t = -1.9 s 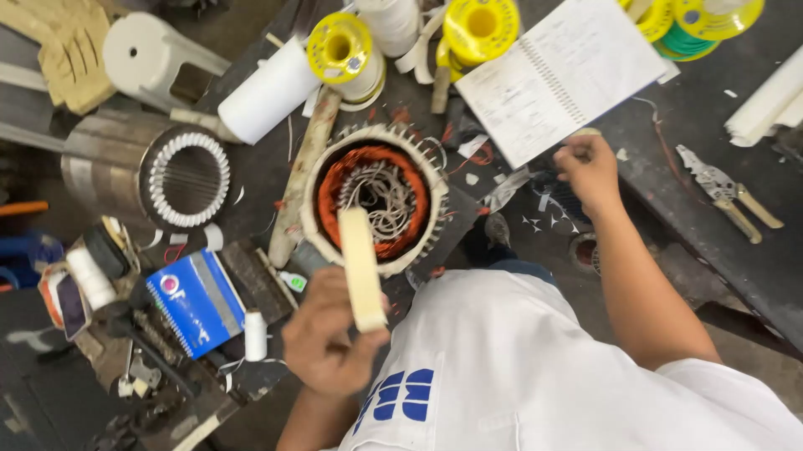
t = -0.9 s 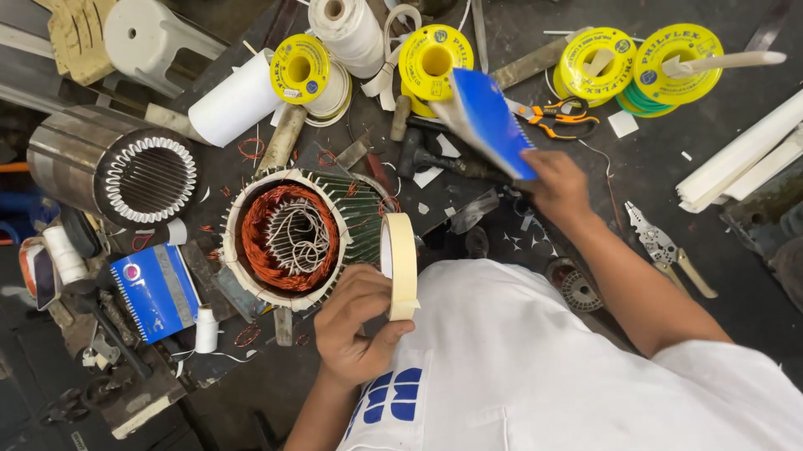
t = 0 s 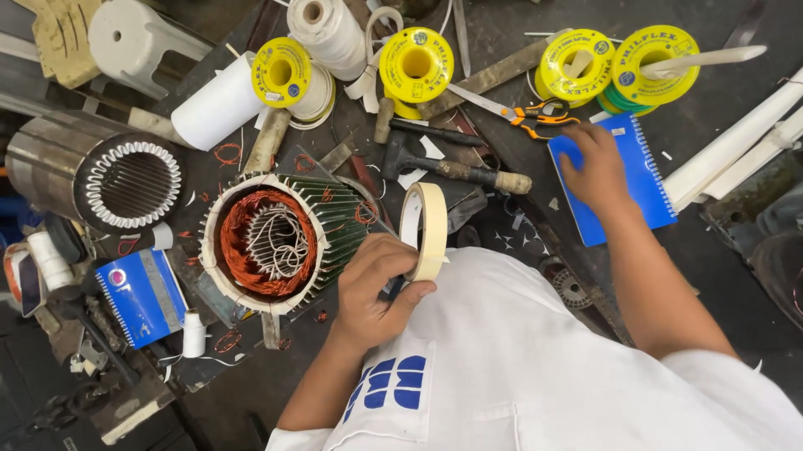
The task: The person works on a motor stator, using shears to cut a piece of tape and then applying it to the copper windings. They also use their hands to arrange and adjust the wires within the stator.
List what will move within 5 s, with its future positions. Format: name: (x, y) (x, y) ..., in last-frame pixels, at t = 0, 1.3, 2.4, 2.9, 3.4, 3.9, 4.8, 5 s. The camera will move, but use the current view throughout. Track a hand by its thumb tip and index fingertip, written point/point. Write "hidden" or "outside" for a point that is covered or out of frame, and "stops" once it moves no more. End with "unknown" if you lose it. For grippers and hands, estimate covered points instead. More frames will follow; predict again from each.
masking tape roll: (424, 232) (393, 238) outside outside outside (0, 385) outside (74, 312)
blue spiral notebook: (612, 178) (590, 191) hidden (175, 164) stops
orange-handled shears: (517, 115) (599, 157) hidden (210, 67) (355, 177) (331, 242) (297, 230) (290, 241)
small piece of masking tape: hidden hidden hidden hidden hidden hidden (160, 167) (174, 187)
left hand: (433, 280)/(425, 266) (438, 259)/(436, 237) outside outside (88, 324)/(119, 286) (174, 307)/(192, 274) (133, 291)/(137, 261) (179, 277)/(174, 268)
right hand: (564, 154)/(562, 130) (611, 193)/(628, 159) unknown

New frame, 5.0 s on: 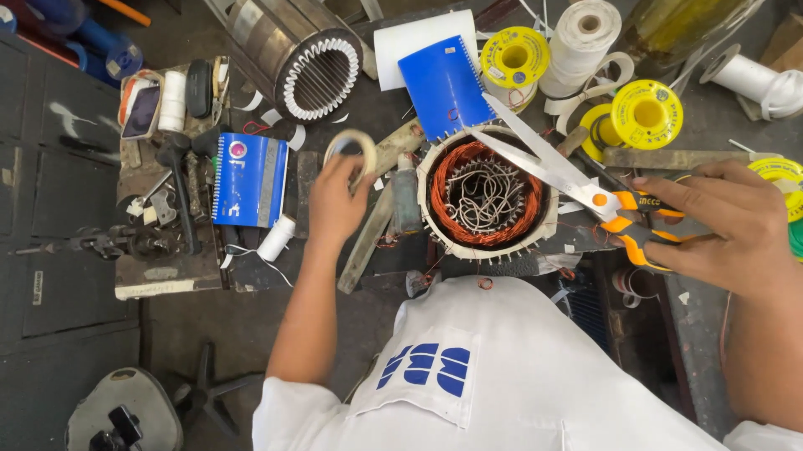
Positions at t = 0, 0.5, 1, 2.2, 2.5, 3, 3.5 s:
masking tape roll: (350, 157) (372, 216) stops
orange-handled shears: (600, 200) (569, 209) (572, 221) (590, 219) (591, 218) (584, 225) (575, 232)
small piece of masking tape: (489, 98) (454, 127) hidden (492, 126) (497, 126) (437, 95) (502, 67)
left hand: (374, 179)/(371, 168) (344, 175)/(345, 169) (487, 156)/(496, 175) (473, 136)/(479, 136) (477, 137)/(481, 139) (442, 120)/(438, 97) (468, 143)/(500, 92)
right hand: (639, 215)/(643, 185) (612, 234)/(616, 189) (621, 242)/(627, 202) (604, 287)/(604, 222) (604, 285)/(605, 221) (595, 272)/(608, 217) (616, 261)/(622, 219)

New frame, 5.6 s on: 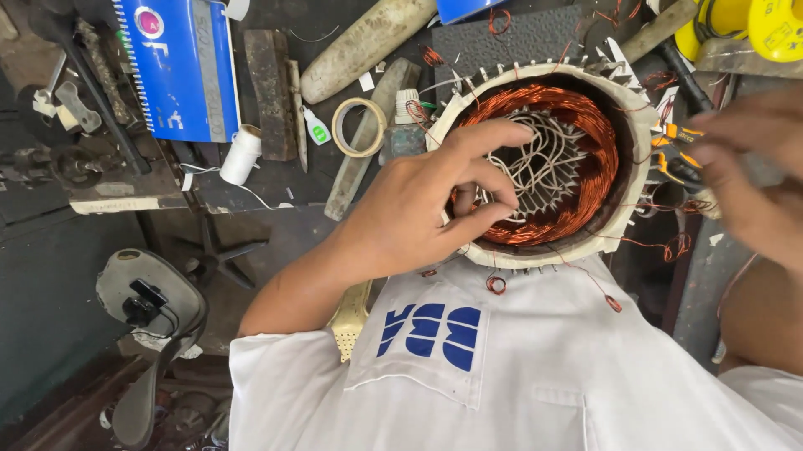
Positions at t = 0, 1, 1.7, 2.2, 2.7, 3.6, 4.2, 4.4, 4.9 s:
small piece of masking tape: (527, 130) (483, 154) (462, 140) (449, 135) (441, 140) hidden hidden hidden hidden
left hand: (504, 211)/(519, 137) (485, 236)/(470, 157) (492, 238)/(452, 142) (471, 223)/(439, 143) (462, 227)/(430, 148) (495, 246)/(514, 213) (484, 243)/(502, 219) (493, 244)/(510, 218) (524, 250)/(548, 236)
right hand: (700, 153)/(692, 130) (520, 250)/(519, 222) (508, 227)/(517, 234) (523, 247)/(528, 249) (518, 245)/(524, 230) (594, 217)/(573, 204) (612, 225)/(574, 220) (650, 204)/(605, 202) (571, 225)/(580, 206)

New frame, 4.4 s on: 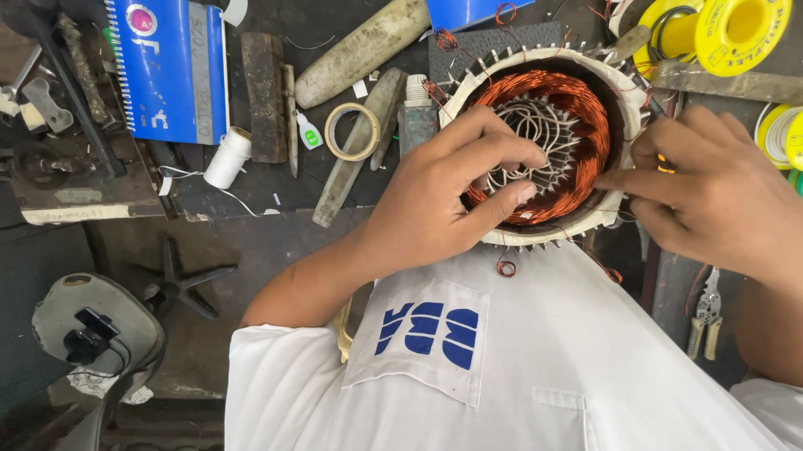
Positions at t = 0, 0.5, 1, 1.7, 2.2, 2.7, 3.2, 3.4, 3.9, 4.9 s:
small piece of masking tape: hidden hidden hidden hidden (593, 199) (591, 198) hidden hidden hidden (585, 175)
left hand: (529, 184)/(542, 162) (553, 196)/(576, 180) (530, 182)/(552, 155) (529, 193)/(547, 172) (587, 199)/(579, 197) (584, 207)/(579, 211) (553, 185)/(547, 185) (544, 183)/(538, 185) (534, 185)/(529, 187) (294, 170)/(285, 162)
right hand: (644, 175)/(605, 174) (588, 179)/(596, 160) (604, 183)/(595, 177) (617, 183)/(610, 192) (606, 189)/(593, 203) (605, 188)/(593, 192) (621, 178)/(600, 178) (604, 173)/(588, 173) (611, 174)/(579, 176) (705, 118)/(684, 100)

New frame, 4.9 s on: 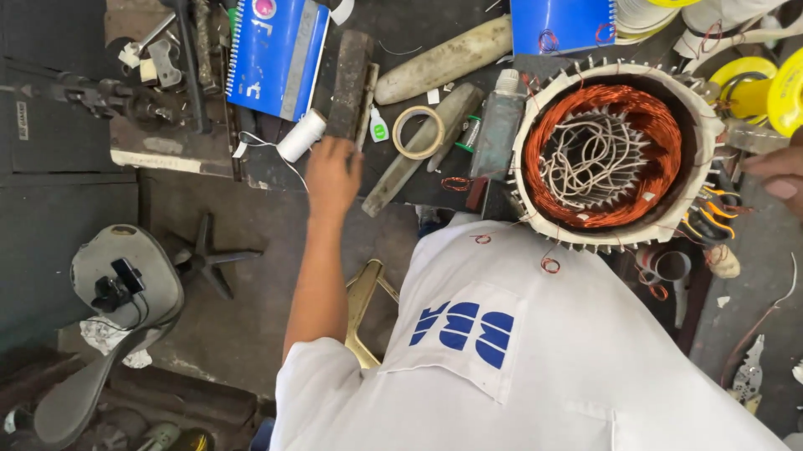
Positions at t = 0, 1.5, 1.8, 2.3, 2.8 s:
masking tape roll: (418, 133) (641, 118) (666, 71) (685, 58) (656, 86)
left hand: (362, 159)/(356, 150) (653, 172)/(665, 53) (682, 107)/(698, 54) (732, 44)/(735, 40) (748, 28)/(742, 39)
right hand: (768, 181)/(747, 162) (700, 85)/(683, 112) (727, 57)/(726, 86) (729, 37)/(736, 40) outside

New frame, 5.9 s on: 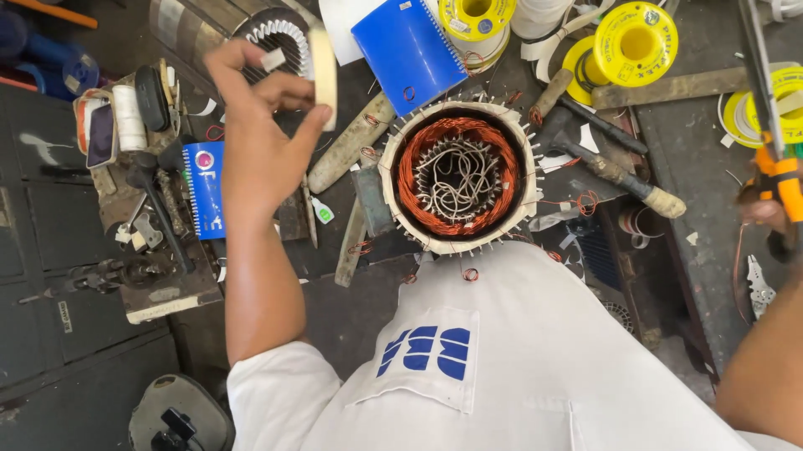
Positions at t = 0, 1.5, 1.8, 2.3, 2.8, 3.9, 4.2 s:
masking tape roll: (322, 79) (337, 172) stops
orange-handled shears: (773, 153) (501, 212) (492, 207) (491, 202) (499, 201) (611, 126) (595, 140)
small piece of masking tape: (272, 59) (420, 128) (425, 126) (440, 121) (337, 112) (492, 174) (501, 163)
left hand: (326, 113)/(273, 66) (418, 136)/(416, 126) (427, 139)/(421, 126) (435, 141)/(430, 120) (374, 152)/(341, 115) (488, 180)/(509, 112) (474, 174)/(501, 115)
right hand: (764, 181)/(750, 163) (530, 252)/(546, 183) (525, 245)/(543, 179) (529, 242)/(545, 176) (534, 230)/(553, 173) (649, 155)/(680, 122) (630, 174)/(650, 152)

